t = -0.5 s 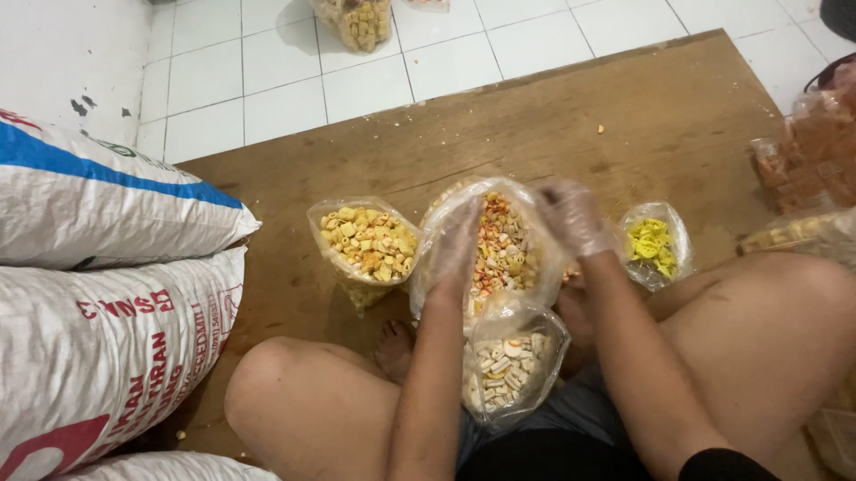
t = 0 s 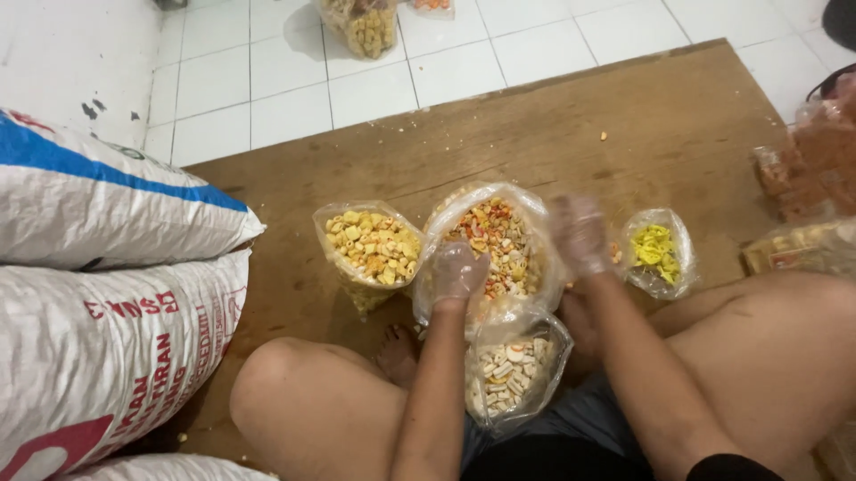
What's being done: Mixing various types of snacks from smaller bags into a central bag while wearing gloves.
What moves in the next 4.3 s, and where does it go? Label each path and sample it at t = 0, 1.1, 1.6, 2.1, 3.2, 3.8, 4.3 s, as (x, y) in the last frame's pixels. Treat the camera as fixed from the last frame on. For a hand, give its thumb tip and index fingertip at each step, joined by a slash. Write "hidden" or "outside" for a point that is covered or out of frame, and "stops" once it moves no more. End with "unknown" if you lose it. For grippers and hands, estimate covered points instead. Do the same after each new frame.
left hand: (491, 259)/(470, 254) (476, 280)/(475, 288) (480, 283)/(483, 289) (488, 289)/(488, 293) (487, 282)/(483, 288) (477, 279)/(477, 277) (444, 280)/(441, 283)
right hand: (556, 217)/(555, 205) (495, 272)/(498, 274) (491, 276)/(494, 287) (492, 281)/(492, 286) (493, 287)/(494, 284) (494, 284)/(497, 282) (494, 262)/(490, 261)

